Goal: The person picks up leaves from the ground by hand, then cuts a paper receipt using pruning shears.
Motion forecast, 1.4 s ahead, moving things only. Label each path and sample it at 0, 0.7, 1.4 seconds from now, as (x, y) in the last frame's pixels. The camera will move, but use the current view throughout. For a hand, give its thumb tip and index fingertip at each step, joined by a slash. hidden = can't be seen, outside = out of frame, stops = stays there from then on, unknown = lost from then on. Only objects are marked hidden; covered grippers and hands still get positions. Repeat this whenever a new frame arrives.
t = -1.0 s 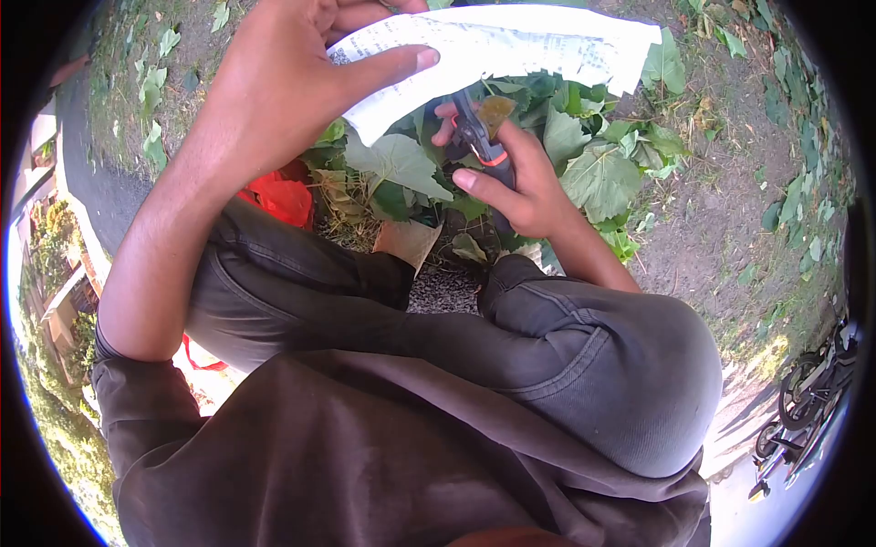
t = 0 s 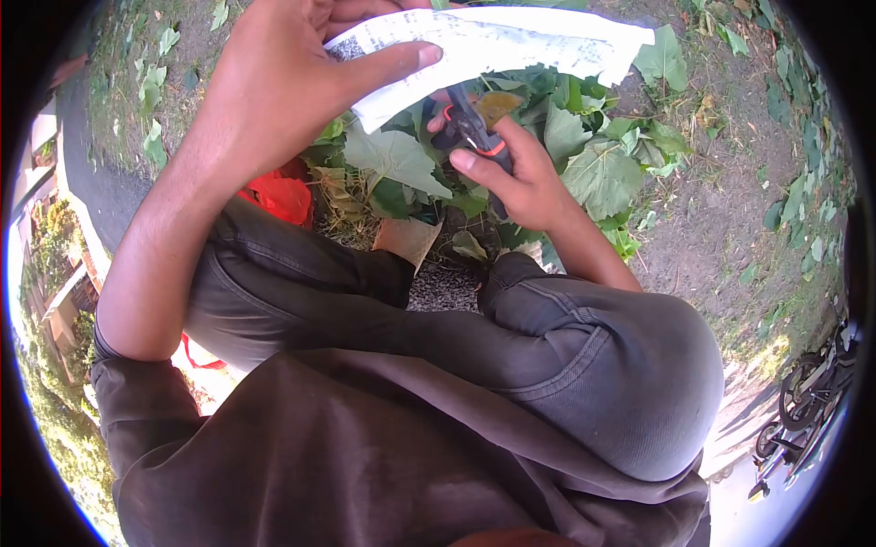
white paper receipt: (487, 41) (486, 45) (507, 44)
black and orange pruning shears: (479, 138) (496, 127) (491, 133)
left hand: (433, 54)/(425, 18) (433, 77)/(433, 36) (428, 64)/(427, 27)
right hand: (455, 158)/(444, 107) (466, 141)/(462, 109) (459, 149)/(462, 96)

